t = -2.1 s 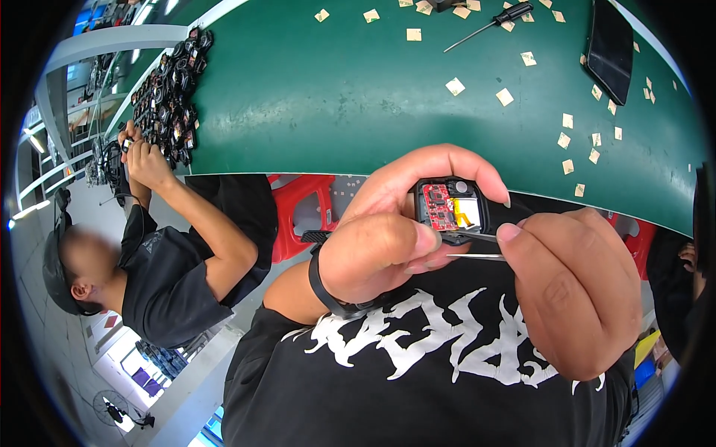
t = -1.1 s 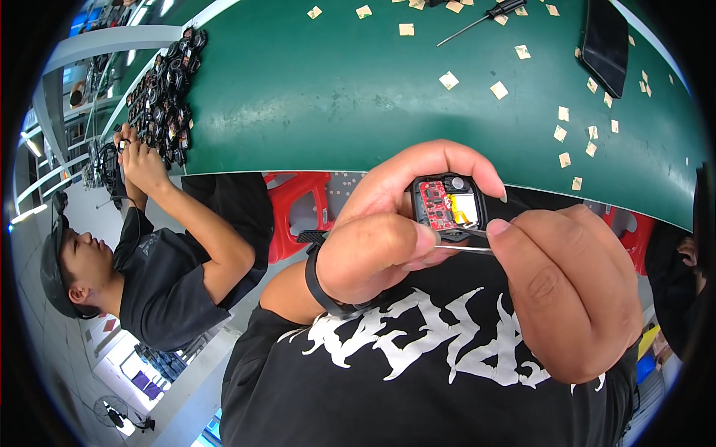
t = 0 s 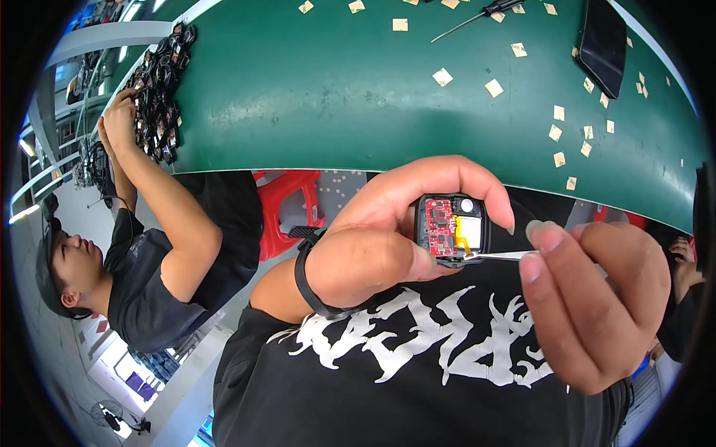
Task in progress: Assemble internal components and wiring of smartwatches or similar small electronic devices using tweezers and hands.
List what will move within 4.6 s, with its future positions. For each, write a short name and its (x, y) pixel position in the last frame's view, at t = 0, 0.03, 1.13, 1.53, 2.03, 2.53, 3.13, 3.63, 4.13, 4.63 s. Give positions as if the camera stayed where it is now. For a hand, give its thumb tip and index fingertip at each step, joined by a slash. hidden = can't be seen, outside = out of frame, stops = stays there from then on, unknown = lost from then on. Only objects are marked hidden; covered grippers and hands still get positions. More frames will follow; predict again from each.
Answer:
open black smartwatch case with red circuit board: (451, 228) (453, 228) (456, 231) (444, 237) (434, 247) (433, 251) (435, 241) (441, 255) (442, 263) (445, 253)
metal tweezers: (509, 256) (508, 256) (503, 261) (491, 266) (483, 280) (473, 279) (489, 263) (477, 278) (477, 289) (483, 279)
left hand: (432, 261)/(495, 204) (431, 262)/(496, 204) (432, 263)/(490, 208) (414, 284)/(483, 208) (394, 317)/(482, 226) (379, 316)/(476, 230) (395, 293)/(475, 222) (395, 305)/(484, 242) (392, 311)/(481, 257) (418, 300)/(487, 249)
right hand: (544, 271)/(543, 255) (541, 271)/(539, 255) (526, 268)/(524, 265) (517, 277)/(518, 267) (510, 283)/(507, 280) (508, 306)/(501, 266) (521, 298)/(524, 261) (504, 308)/(503, 279) (503, 317)/(498, 293) (508, 307)/(499, 289)

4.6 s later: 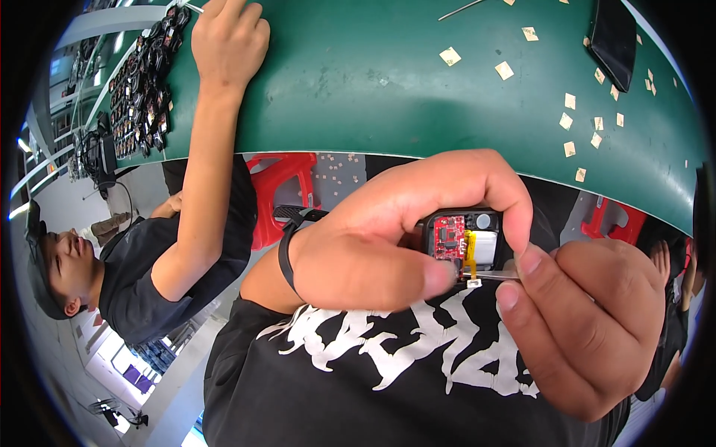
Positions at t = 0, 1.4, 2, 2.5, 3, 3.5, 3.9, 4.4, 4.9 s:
open black smartwatch case with red circuit board: (463, 244) (503, 224) (495, 255) (483, 245) (483, 240) (470, 225) (463, 213) (359, 122) (521, 170)
metal tweezers: (500, 274) (511, 260) (500, 272) (498, 264) (499, 260) (503, 251) (500, 240) (527, 217) (549, 196)
left hand: (432, 297)/(507, 242) (476, 233)/(499, 223) (482, 204)/(498, 225) (474, 184)/(497, 219) (483, 185)/(497, 221) (460, 157)/(486, 199) (457, 143)/(490, 194) (369, 107)/(376, 73) (523, 200)/(528, 128)
right hand: (523, 305)/(520, 286) (530, 281)/(545, 263) (523, 294)/(539, 280) (518, 291)/(530, 278) (528, 285)/(536, 273) (522, 276)/(536, 255) (519, 269)/(532, 249) (469, 219)/(484, 201) (558, 245)/(568, 225)

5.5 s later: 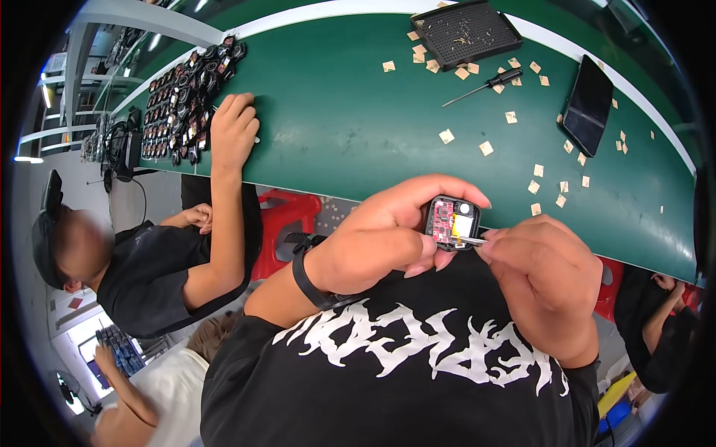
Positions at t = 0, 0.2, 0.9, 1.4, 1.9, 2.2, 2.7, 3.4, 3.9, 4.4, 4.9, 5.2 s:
open black smartwatch case with red circuit board: (452, 222) (446, 223) (446, 220) (445, 216) (442, 219) (445, 221) (447, 232) (441, 241) (440, 245) (447, 251) (443, 246) (441, 244)
metal tweezers: (475, 240) (471, 241) (474, 244) (474, 238) (489, 243) (485, 253) (477, 257) (486, 266) (472, 270) (474, 276) (478, 274) (471, 278)
left hand: (432, 251)/(472, 201) (428, 246)/(466, 202) (426, 225)/(469, 202) (420, 216)/(468, 200) (422, 230)/(465, 201) (433, 243)/(463, 195) (417, 261)/(468, 194) (409, 271)/(460, 211) (395, 277)/(458, 216) (407, 279)/(469, 227) (402, 277)/(467, 223) (405, 271)/(464, 218)
right hand: (496, 265)/(494, 247) (497, 266)/(495, 247) (501, 263)/(501, 253) (499, 256)/(500, 249) (506, 273)/(521, 255) (508, 277)/(522, 252) (501, 281)/(504, 254) (512, 298)/(520, 269) (489, 297)/(498, 277) (491, 303)/(499, 282) (494, 299)/(502, 277) (489, 304)/(494, 279)

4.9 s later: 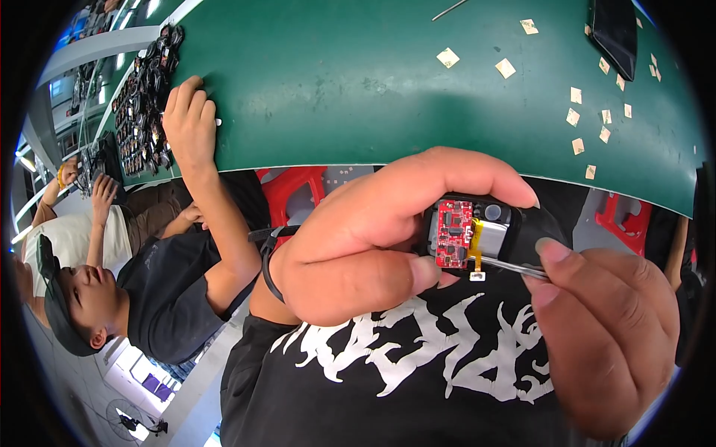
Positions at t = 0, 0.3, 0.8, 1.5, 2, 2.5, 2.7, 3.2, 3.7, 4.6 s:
open black smartwatch case with red circuit board: (470, 234) (465, 229) (460, 220) (462, 229) (457, 227) (449, 237) (450, 240) (461, 248) (470, 217) (528, 273)
metal tweezers: (519, 268) (510, 272) (508, 268) (510, 266) (510, 263) (491, 279) (491, 280) (495, 287) (568, 235) (599, 280)
left hand: (415, 284)/(500, 192) (417, 281)/(494, 180) (405, 272)/(479, 169) (418, 302)/(491, 180) (412, 300)/(491, 175) (397, 307)/(484, 193) (396, 300)/(486, 193) (438, 279)/(487, 204) (457, 269)/(493, 154) (480, 338)/(548, 204)
right hand: (539, 296)/(554, 284) (532, 299)/(544, 288) (535, 291)/(551, 281) (534, 284)/(545, 275) (535, 282)/(552, 272) (517, 296)/(528, 288) (516, 302)/(528, 294) (520, 308)/(530, 304) (534, 256)/(563, 197) (583, 278)/(625, 257)

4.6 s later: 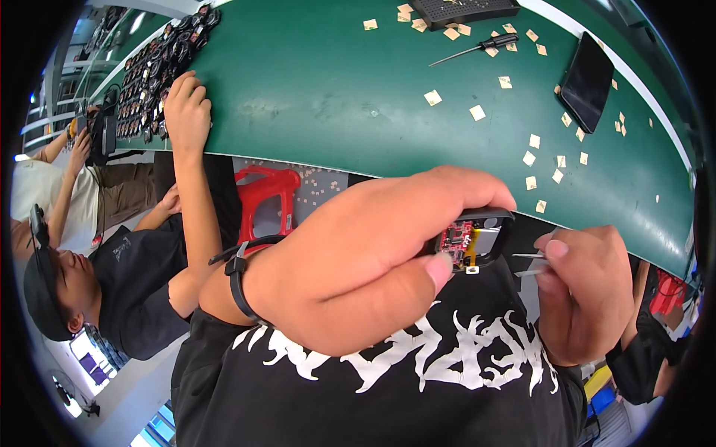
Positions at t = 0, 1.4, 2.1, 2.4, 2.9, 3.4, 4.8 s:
open black smartwatch case with red circuit board: (472, 238) (432, 207) (420, 210) (419, 199) (414, 194) (411, 184) (412, 200)
metal tweezers: (535, 264) (456, 238) (441, 243) (441, 235) (436, 232) (439, 214) (437, 219)
left hand: (437, 279)/(490, 198) (427, 237)/(455, 172) (404, 243)/(447, 177) (421, 227)/(446, 168) (423, 210)/(443, 163) (383, 198)/(437, 163) (394, 225)/(435, 174)
right hand: (523, 270)/(552, 235) (475, 250)/(478, 223) (462, 258)/(465, 229) (462, 258)/(467, 226) (456, 257)/(460, 219) (471, 234)/(471, 195) (470, 246)/(471, 200)

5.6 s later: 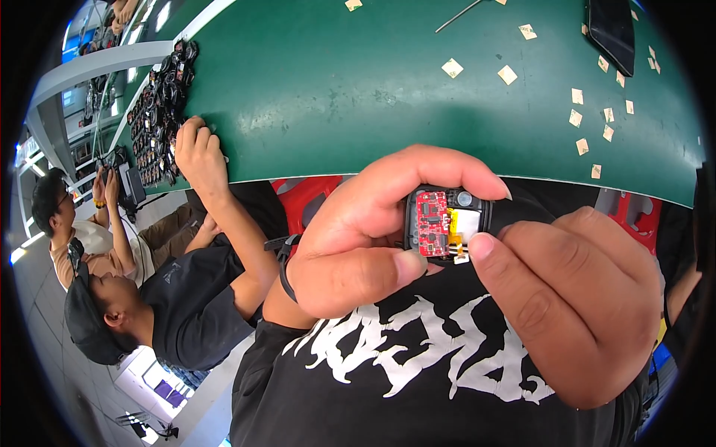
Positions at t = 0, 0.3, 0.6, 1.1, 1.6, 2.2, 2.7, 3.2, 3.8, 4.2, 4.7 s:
open black smartwatch case with red circuit board: (447, 223) (447, 224) (449, 223) (444, 220) (451, 228) (451, 249) (447, 248) (462, 233) (454, 236) (455, 242) (449, 245)
metal tweezers: (462, 248) (465, 252) (468, 250) (464, 246) (468, 256) (471, 272) (464, 270) (479, 269) (485, 258) (480, 267) (472, 271)
left hand: (406, 272)/(475, 179) (407, 277)/(478, 189) (410, 275)/(478, 186) (409, 266)/(469, 179) (408, 284)/(480, 192) (448, 307)/(487, 209) (450, 313)/(485, 215) (458, 302)/(486, 195) (458, 305)/(486, 202) (463, 311)/(491, 208) (460, 316)/(489, 211)
right hand: (507, 287)/(495, 238) (505, 282)/(496, 229) (511, 279)/(500, 232) (506, 271)/(491, 232) (516, 289)/(503, 239) (519, 307)/(506, 263) (513, 302)/(494, 260) (523, 294)/(508, 247) (533, 286)/(518, 242) (521, 294)/(510, 254) (520, 307)/(506, 262)

